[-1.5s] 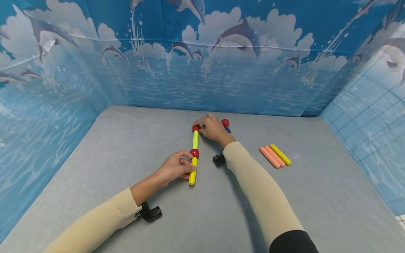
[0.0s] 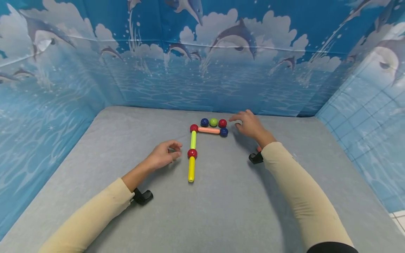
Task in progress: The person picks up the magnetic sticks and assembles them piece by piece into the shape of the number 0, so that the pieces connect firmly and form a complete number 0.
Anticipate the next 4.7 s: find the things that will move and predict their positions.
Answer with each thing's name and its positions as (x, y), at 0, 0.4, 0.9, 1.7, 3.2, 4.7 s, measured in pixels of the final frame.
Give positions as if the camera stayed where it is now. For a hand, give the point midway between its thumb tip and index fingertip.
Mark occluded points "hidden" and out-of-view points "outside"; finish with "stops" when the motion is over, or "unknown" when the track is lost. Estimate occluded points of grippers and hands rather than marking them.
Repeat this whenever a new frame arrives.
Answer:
red magnetic ball: (223, 124) (223, 124) (222, 124) (227, 123) (205, 189) (190, 189)
left hand: (188, 150) (194, 148) (200, 151) stops
right hand: (239, 122) (235, 124) (228, 121) (232, 121) (209, 191) (197, 191)

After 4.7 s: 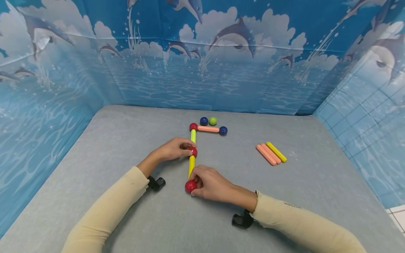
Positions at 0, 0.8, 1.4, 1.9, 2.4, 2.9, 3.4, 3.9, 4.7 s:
pink magnetic stick: (266, 155) (266, 155) (266, 155) (266, 155) (266, 155) (266, 155) (259, 152) (251, 158) (225, 180)
left hand: (201, 150) (200, 149) (201, 148) (200, 148) (197, 167) (201, 183) (201, 184) stops
right hand: (198, 189) (213, 154) (222, 136) (225, 139) (259, 153) (272, 158) (269, 158) (258, 159) (230, 179)

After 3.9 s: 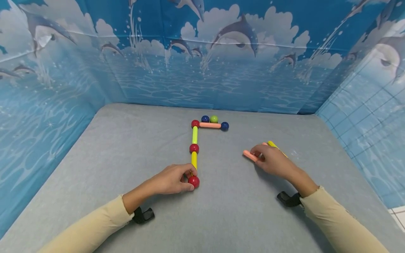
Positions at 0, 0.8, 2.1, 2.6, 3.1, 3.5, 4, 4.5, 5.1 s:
pink magnetic stick: (253, 157) (226, 179) (210, 183) stops
green magnetic ball: (214, 119) (214, 119) (214, 119) (214, 119) (214, 119) (214, 119) (214, 119) (214, 119) (221, 116)
right hand: (259, 158) (231, 178) (214, 184) (215, 183) (223, 155) (228, 127) (222, 115) (220, 118) (226, 116)

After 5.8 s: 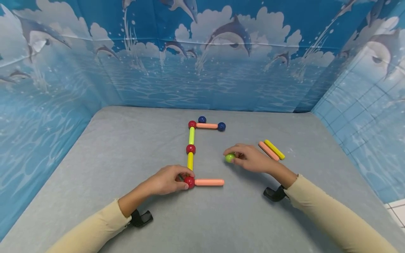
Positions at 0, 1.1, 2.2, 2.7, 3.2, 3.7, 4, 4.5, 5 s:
green magnetic ball: (230, 158) (234, 178) (231, 183) stops
pink magnetic stick: (269, 151) (269, 151) (269, 151) (269, 151) (269, 151) (263, 145) (261, 155) (250, 157) (243, 153)
left hand: (198, 183) (199, 183) (198, 175) (196, 146) (200, 145) stops
right hand: (234, 157) (238, 180) (235, 185) (242, 174) (273, 149) (271, 150) (262, 151) (252, 151) (246, 147)

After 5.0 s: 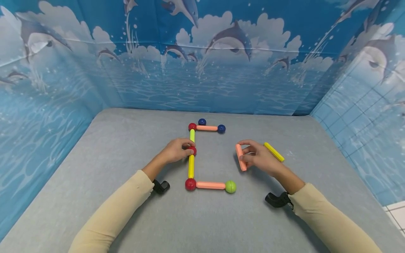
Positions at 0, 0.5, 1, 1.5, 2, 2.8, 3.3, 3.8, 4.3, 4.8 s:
pink magnetic stick: (241, 157) (233, 161) (229, 164) (229, 167) stops
blue magnetic ball: (202, 122) (202, 122) (202, 122) (202, 122) (202, 122) (202, 122) (199, 122) (197, 111) (204, 126) (209, 136)
left hand: (201, 150) (201, 150) (201, 150) (201, 151) (201, 132) (209, 124) (207, 123) (205, 112) (214, 128) (220, 138)
right hand: (245, 151) (237, 153) (234, 156) (233, 160) stops

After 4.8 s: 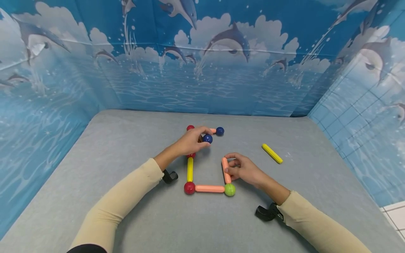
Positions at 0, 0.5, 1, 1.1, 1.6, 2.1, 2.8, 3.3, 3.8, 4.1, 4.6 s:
blue magnetic ball: (208, 138) (213, 142) (217, 149) (218, 150) (218, 157) (218, 156) (222, 154) (221, 155) (221, 155) (221, 155) (224, 155)
left hand: (218, 140) (221, 143) (225, 149) (226, 150) (227, 152) (226, 157) (230, 156) (228, 153) (199, 153) stops
right hand: (231, 164) (230, 163) (231, 163) (231, 163) (231, 164) (231, 164) (231, 164) (231, 165) (230, 163) (228, 156) (231, 156)

